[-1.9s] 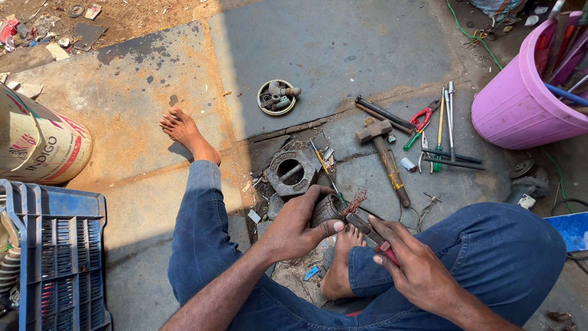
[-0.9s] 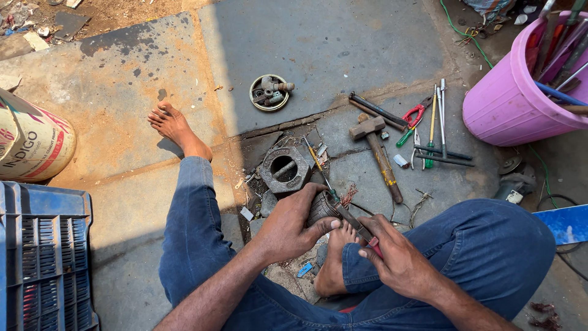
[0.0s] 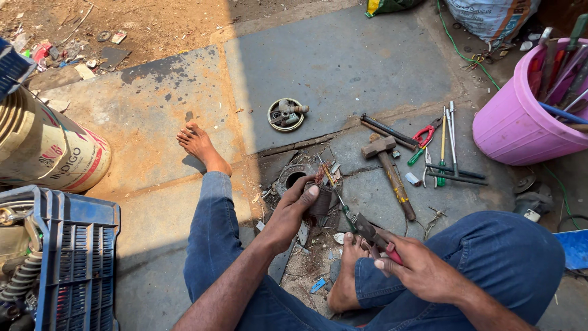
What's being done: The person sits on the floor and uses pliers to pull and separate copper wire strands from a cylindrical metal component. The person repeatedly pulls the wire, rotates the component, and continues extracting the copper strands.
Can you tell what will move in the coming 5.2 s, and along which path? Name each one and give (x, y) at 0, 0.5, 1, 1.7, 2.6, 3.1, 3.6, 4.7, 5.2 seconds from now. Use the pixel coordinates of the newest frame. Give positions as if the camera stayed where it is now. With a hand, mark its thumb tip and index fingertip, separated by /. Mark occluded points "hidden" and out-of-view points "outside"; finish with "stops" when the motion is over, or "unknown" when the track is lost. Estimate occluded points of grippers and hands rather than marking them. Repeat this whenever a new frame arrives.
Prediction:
red-handled pliers: (380, 242) (370, 231) (366, 229) (374, 254) (365, 263) (367, 258) (368, 265) (347, 236) (366, 269)
cylindrical metal motor housing: (318, 199) (321, 191) (328, 198) (327, 229) (331, 233) (328, 235) (325, 236) (324, 212) (327, 233)
copper wire strands: (369, 246) (351, 244) (358, 262) (390, 250) (365, 286) (364, 282) (366, 281) hidden (360, 263)
left hand: (315, 187)/(320, 180) (318, 185)/(316, 185) (332, 194)/(318, 197) (336, 264)/(340, 207) (341, 238)/(338, 213) (338, 246)/(335, 212) (326, 255)/(338, 222) (320, 201)/(329, 201) (322, 221)/(339, 217)
right hand: (372, 264)/(364, 238) (371, 253)/(356, 216) (369, 250)/(358, 225) (394, 287)/(360, 271) (352, 282)/(357, 283) (357, 276)/(350, 258) (367, 296)/(362, 294) (346, 250)/(347, 235) (374, 293)/(358, 295)

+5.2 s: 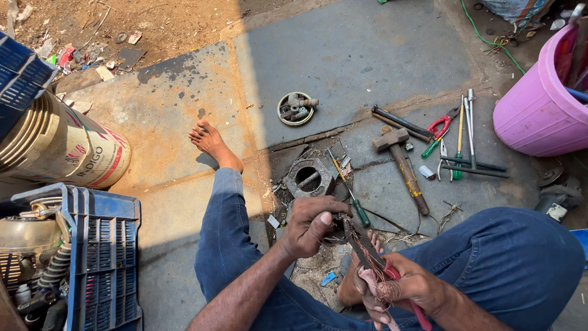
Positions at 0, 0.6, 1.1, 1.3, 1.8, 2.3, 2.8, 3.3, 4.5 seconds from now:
red-handled pliers: (376, 265) (375, 264) (377, 266) (372, 270) (364, 248) (370, 261) (365, 263) (365, 266) (361, 278)
cylindrical metal motor housing: (335, 228) (340, 235) (338, 241) (336, 244) (336, 219) (334, 232) (327, 235) (322, 238) (318, 245)
copper wire strands: (369, 258) (366, 280) (367, 291) (367, 294) (349, 254) (352, 286) (358, 272) (355, 273) (346, 283)
left hand: (330, 216)/(348, 212) (339, 226)/(349, 219) (337, 233)/(351, 226) (335, 235)/(349, 228) (333, 206)/(340, 202) (327, 220)/(343, 213) (325, 222)/(341, 218) (331, 254)/(339, 232) (312, 231)/(335, 235)
right hand: (383, 290)/(367, 291) (380, 286)/(359, 281) (383, 290)/(369, 292) (380, 295)/(371, 299) (352, 261)/(348, 240) (360, 281)/(359, 278) (374, 296)/(346, 283) (372, 283)/(352, 290) (368, 311)/(350, 303)

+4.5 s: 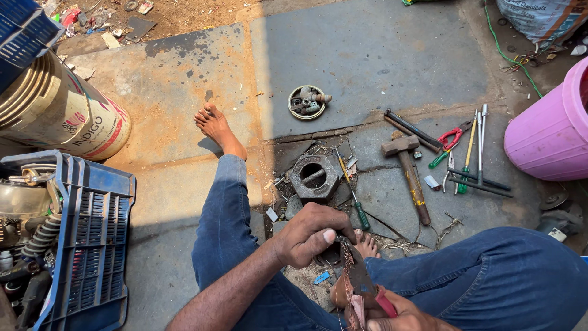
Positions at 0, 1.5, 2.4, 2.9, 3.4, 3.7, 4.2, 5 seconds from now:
red-handled pliers: (366, 286) (374, 257) (395, 227) (393, 227) (389, 227) (385, 223) (370, 207) (380, 177)
cylindrical metal motor housing: (334, 250) (334, 221) (341, 206) (344, 208) (349, 214) (348, 211) (339, 198) (333, 186)
copper wire strands: (350, 290) (384, 259) (400, 194) (397, 196) (401, 208) (387, 205) (376, 195) (377, 157)
left hand: (332, 235)/(350, 241) (331, 193)/(346, 208) (361, 225)/(350, 196) (368, 232)/(350, 198) (368, 237)/(352, 201) (361, 232)/(347, 198) (352, 211)/(331, 201) (342, 215)/(338, 184)
right hand: (372, 321)/(352, 309) (391, 295)/(361, 268) (394, 252)/(394, 217) (394, 246)/(397, 204) (397, 243)/(402, 208) (390, 233)/(399, 213) (377, 214)/(384, 198) (401, 192)/(404, 170)

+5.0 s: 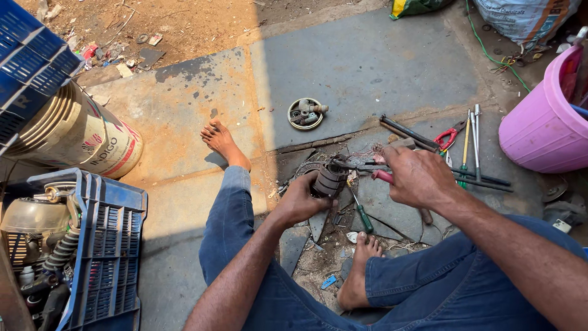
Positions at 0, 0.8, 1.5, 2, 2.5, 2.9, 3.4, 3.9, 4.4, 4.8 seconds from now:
red-handled pliers: (373, 170) (396, 147) (397, 150) (395, 148) (396, 155) (392, 159) (389, 160) (387, 157) stops
cylindrical metal motor housing: (330, 180) (361, 140) (360, 140) (359, 139) (360, 153) (355, 158) (350, 157) (349, 151) (347, 151) (349, 144)
small round metal insert: hidden (347, 159) (348, 157) (347, 166) (341, 170) (337, 166) (333, 164) (333, 156) (331, 153) (334, 150)
copper wire strands: (369, 152) (402, 120) (403, 120) (401, 118) (396, 128) (392, 133) (390, 133) (390, 130) stops
left hand: (339, 206)/(335, 179) (356, 162)/(345, 152) (343, 158)/(344, 151) (345, 162)/(341, 155) (330, 157)/(337, 155) (348, 167)/(339, 152) (346, 166)/(334, 152) (342, 161)/(329, 144) (328, 162)/(325, 136) (326, 162)/(327, 138)
right hand: (393, 182)/(395, 162) (403, 167)/(404, 153) (401, 170)/(404, 148) (399, 168)/(402, 146) (408, 173)/(410, 161) (403, 177)/(407, 163) (396, 180)/(404, 165) (390, 179)/(403, 166) (387, 179)/(403, 167) (383, 179)/(397, 173)

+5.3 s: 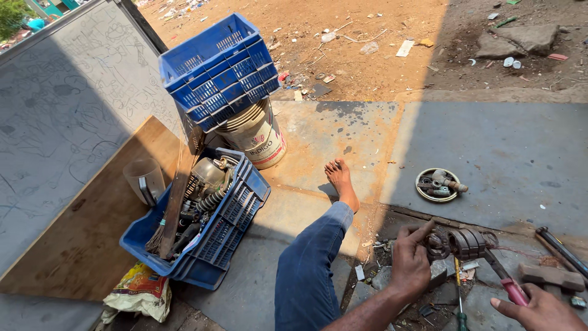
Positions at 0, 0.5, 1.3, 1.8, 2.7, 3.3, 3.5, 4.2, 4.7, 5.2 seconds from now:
red-handled pliers: (507, 281) (510, 278) (508, 279) (517, 280) (521, 277) (517, 279) (515, 280) (512, 278) (502, 281) (511, 276)
cylindrical metal motor housing: (467, 244) (464, 244) (460, 245) (466, 246) (470, 247) (469, 246) (465, 246) (465, 243) (465, 245) (476, 236)
small round metal insert: (435, 246) (436, 246) (433, 247) (440, 253) (438, 255) (441, 253) (441, 253) (447, 251) (445, 252) (451, 248)
left hand: (422, 249)/(435, 225) (443, 255)/(440, 229) (425, 254)/(432, 228) (438, 256)/(437, 238) (429, 258)/(438, 240) (448, 262)/(444, 237) (453, 263)/(446, 238) (446, 257)/(447, 235) (440, 251)/(447, 233) (455, 256)/(445, 225)
right hand: (492, 299)/(522, 304) (497, 301)/(530, 302) (501, 303)/(531, 303) (509, 303)/(538, 297) (515, 299)/(550, 287) (510, 305)/(539, 301) (508, 303)/(542, 300) (504, 298)/(539, 289) (488, 301)/(515, 310) (492, 293)/(515, 304)

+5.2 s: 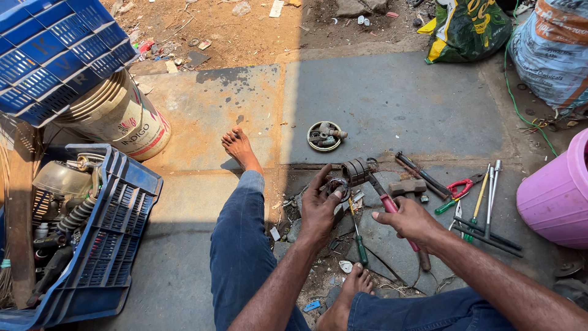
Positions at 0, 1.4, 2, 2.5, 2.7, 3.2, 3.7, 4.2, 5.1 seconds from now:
red-handled pliers: (384, 197) (437, 168) (422, 173) (423, 172) (422, 169) (421, 169) (428, 163) (424, 166) (404, 178)
cylindrical metal motor housing: (356, 171) (422, 130) (392, 146) (393, 141) (394, 139) (390, 139) (395, 134) (395, 135) (369, 160)
small round metal insert: (336, 187) (332, 157) (328, 126) (334, 123) stops
left hand: (341, 193)/(329, 167) (345, 163)/(321, 150) (330, 133)/(329, 129) (375, 157)/(376, 133) (382, 159)/(367, 141) (377, 150)/(368, 144) (374, 145)/(376, 150) (376, 147)/(377, 136) (389, 182)/(372, 155)
right hand: (373, 215)/(390, 218) (419, 180)/(429, 187) (409, 189)/(427, 191) (407, 188)/(421, 189) (408, 186)/(424, 187) (406, 185)/(422, 180) (410, 182)/(427, 179) (409, 184)/(423, 176) (400, 198)/(419, 177)

